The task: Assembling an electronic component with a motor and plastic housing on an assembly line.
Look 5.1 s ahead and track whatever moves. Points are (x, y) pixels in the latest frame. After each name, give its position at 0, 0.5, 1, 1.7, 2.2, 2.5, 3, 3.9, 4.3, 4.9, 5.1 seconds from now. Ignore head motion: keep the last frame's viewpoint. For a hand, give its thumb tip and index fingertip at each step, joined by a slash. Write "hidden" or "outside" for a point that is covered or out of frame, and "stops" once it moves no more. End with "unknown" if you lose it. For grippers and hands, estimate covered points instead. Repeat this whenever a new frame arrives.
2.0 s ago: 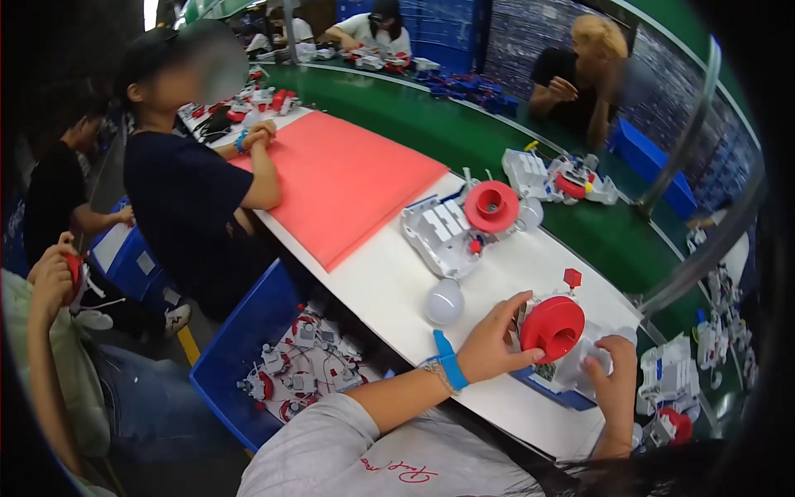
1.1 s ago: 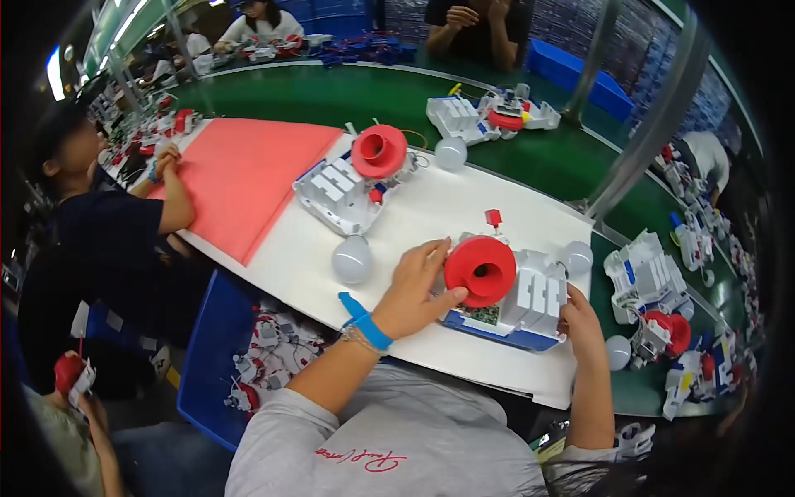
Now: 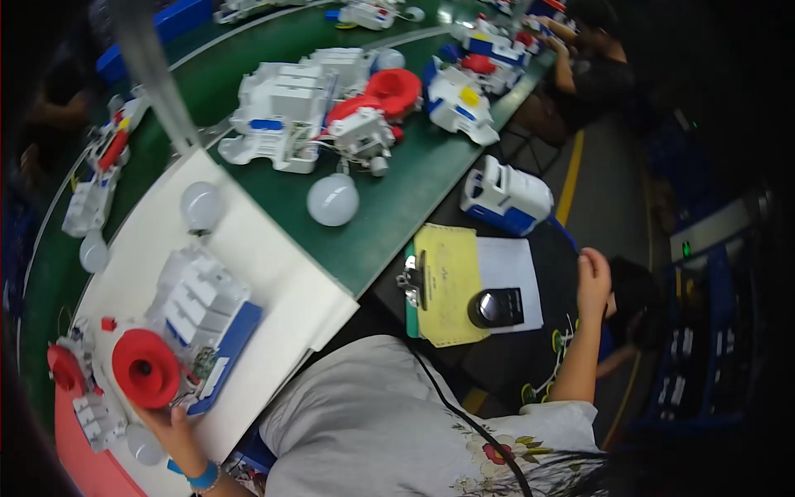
white and blue housing with red funnel and bulb: (193, 338) (167, 337) (167, 332) (180, 353) (139, 388) (138, 396) (140, 406) (144, 407) (145, 396) (165, 352) (160, 324)
small yellow and green circuit disc with wire: hidden hidden (584, 340) (285, 279) (169, 269) (181, 260) (176, 267) (183, 252) (186, 253) (198, 260) (193, 225)
left hand: (174, 404)/(130, 376) (150, 363)/(117, 326) (152, 366)/(122, 322) (190, 409)/(130, 384) (210, 393)/(136, 374) (210, 396)/(139, 376) (206, 392)/(134, 375) (206, 391)/(132, 374) (204, 392)/(132, 372) (186, 397)/(125, 367) (163, 407)/(96, 384)
right hand: (581, 258)/(584, 250) (566, 324)/(570, 322) (598, 292)/(596, 292) (348, 343)/(333, 327) (207, 344)/(200, 346) (215, 335)/(214, 332) (218, 331)/(215, 331) (219, 326)/(218, 324) (225, 236)/(216, 211) (250, 267)/(243, 264) (222, 255)/(212, 255)

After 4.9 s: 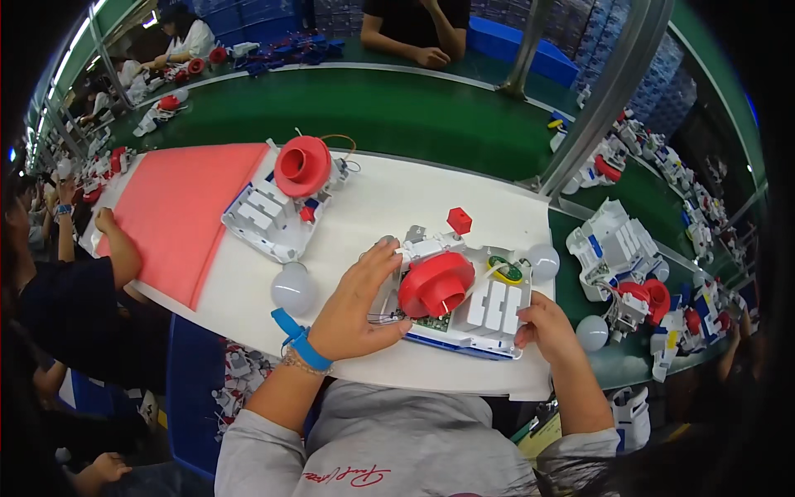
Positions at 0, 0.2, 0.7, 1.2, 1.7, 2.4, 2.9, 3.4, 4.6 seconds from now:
white and blue housing with red funnel and bulb: (466, 298) (449, 267) (421, 104) (368, 92) (379, 50) stops
white and blue housing with circuit board and bulb: (272, 216) (272, 216) (272, 216) (272, 216) (269, 218) (380, 248) (380, 248) (440, 257) (420, 272)
motor gearbox with red funnel: (304, 168) (304, 168) (304, 168) (304, 168) (304, 168) (304, 168) (362, 203) (379, 225) (411, 238)
small yellow and green circuit disc with wire: (504, 270) (510, 242) hidden hidden hidden hidden hidden hidden hidden
left hand: (405, 323)/(404, 256) (390, 309)/(367, 228) (282, 300)/(241, 251) (264, 289)/(239, 259) (265, 281)/(240, 254) (289, 253)/(279, 219) (362, 198)/(351, 178) (352, 230)/(360, 208) (424, 299)/(364, 216)
right hand: (521, 311)/(510, 300) (525, 289)/(510, 277) (505, 146)/(498, 147) (404, 108)/(404, 116) (297, 289)/(291, 256) (485, 195)/(485, 185) (438, 317)/(434, 301) (484, 262)/(484, 266) (414, 271)/(438, 209)

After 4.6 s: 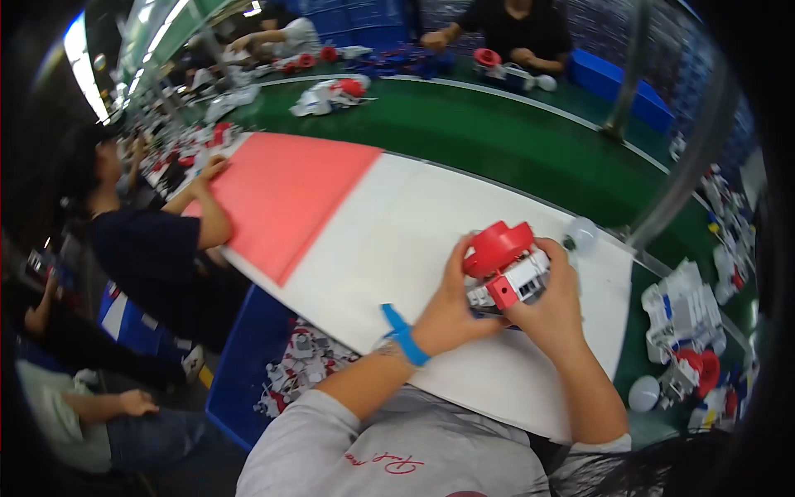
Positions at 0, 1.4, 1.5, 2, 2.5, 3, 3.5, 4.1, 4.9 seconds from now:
motor gearbox with red funnel: (504, 265) (445, 254) (447, 254) (446, 257) (455, 245) (456, 254) (458, 254) (450, 265) (448, 264)
left hand: (504, 324)/(466, 236) (460, 284)/(443, 254) (460, 283)/(444, 255) (457, 285)/(438, 254) (470, 277)/(434, 243) (470, 280)/(426, 244) (469, 296)/(420, 239) (470, 319)/(399, 251) (461, 323)/(407, 255)
right hand: (502, 296)/(535, 242) (526, 285)/(502, 271) (522, 284)/(502, 270) (514, 279)/(504, 267) (498, 291)/(493, 291) (501, 301)/(499, 299) (508, 295)/(504, 295) (498, 302)/(490, 302) (497, 304)/(493, 301)

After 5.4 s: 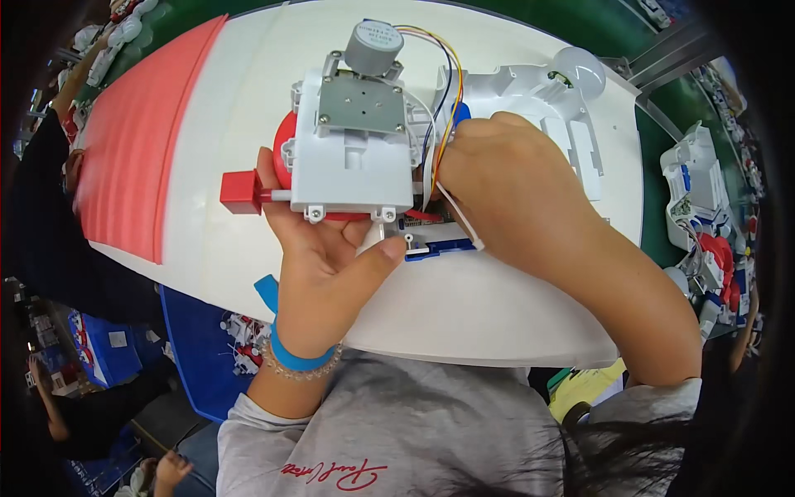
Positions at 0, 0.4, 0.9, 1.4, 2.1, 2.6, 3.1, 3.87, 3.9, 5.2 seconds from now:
motor gearbox with red funnel: (350, 143) (351, 138) (351, 137) (359, 132) (363, 128) (369, 119) (360, 112) (372, 149) (370, 150) (367, 178)
left hand: (390, 241)/(297, 153) (394, 246)/(270, 158) (390, 236)/(286, 147) (396, 241)/(301, 147) (404, 237)/(306, 136) (398, 215)/(299, 130) (372, 153)/(292, 107) (397, 221)/(290, 129) (398, 224)/(292, 132) (386, 262)/(288, 158)
right hand: (460, 190)/(447, 185) (460, 197)/(450, 190) (462, 198)/(455, 193) (466, 183)/(463, 174) (489, 178)/(471, 168) (493, 172)/(499, 165) (472, 183)/(468, 181) (473, 205)/(464, 203) (474, 206)/(463, 203) (543, 5)/(548, 1)

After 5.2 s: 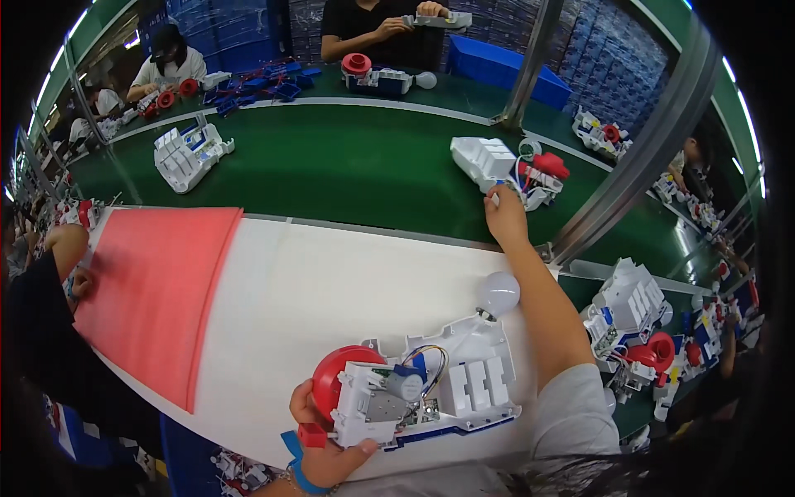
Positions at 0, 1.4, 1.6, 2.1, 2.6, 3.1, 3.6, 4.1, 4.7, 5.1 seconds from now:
motor gearbox with red funnel: (360, 394) (356, 401) (343, 381) (346, 381) (347, 388) (350, 392) (347, 396) (346, 392) (337, 390) (287, 329)
white and blue housing with wired red motor unit and bulb: (499, 168) (254, 331) stops
left hand: (375, 442)/(306, 371) (384, 440)/(301, 382) (367, 421)/(294, 363) (369, 420)/(290, 369) (381, 426)/(299, 372) (387, 426)/(304, 374) (389, 429)/(301, 379) (389, 430)/(301, 376) (369, 426)/(291, 374) (381, 392)/(364, 359)
right hand: (488, 200)/(491, 195) (430, 301)/(414, 287) (472, 363)/(462, 354) (427, 385)/(424, 379) (420, 396)/(417, 390) (430, 392)/(429, 395) (426, 392)/(429, 391) (425, 391)/(429, 375) (509, 443)/(516, 414) outside

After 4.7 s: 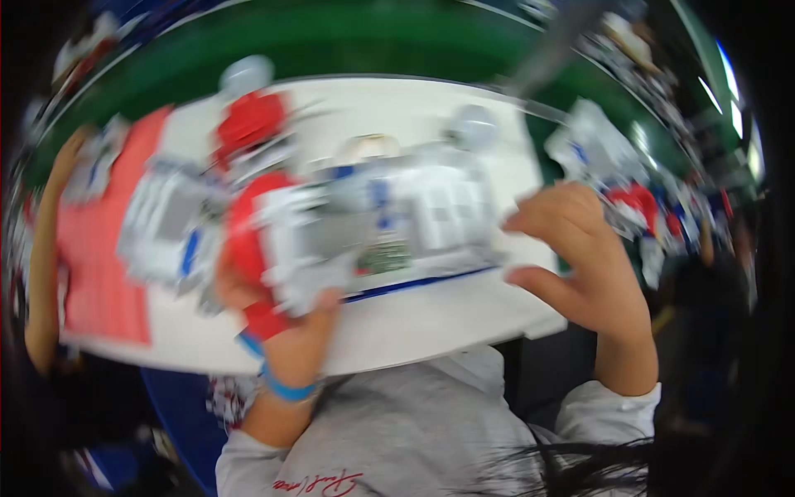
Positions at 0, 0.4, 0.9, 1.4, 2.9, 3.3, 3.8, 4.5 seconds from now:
white and blue housing with circuit board and bulb: (416, 221) (416, 221) (416, 221) (416, 221) (416, 221) (416, 221) (430, 225) (401, 239)
motor gearbox with red funnel: (288, 242) (225, 192) (218, 167) (208, 178) (301, 227) (301, 232) (355, 232) (290, 200)
small yellow and green circuit disc with wire: hidden (581, 438) (568, 426) (566, 419) (452, 147) (450, 152) (445, 159) (428, 180)
left hand: (336, 284)/(232, 237) (348, 259)/(322, 223) (325, 237)/(303, 204) (264, 224)/(250, 198) (340, 273)/(241, 225) (345, 277)/(246, 225) (373, 291)/(283, 200) (247, 219)/(264, 205)
right hand: (516, 275)/(517, 229) (594, 439)/(597, 438) (568, 429)/(568, 432) (586, 390)/(582, 397) (426, 235)/(417, 231) (427, 246)/(420, 239) (487, 244)/(481, 225) (454, 254)/(443, 246)

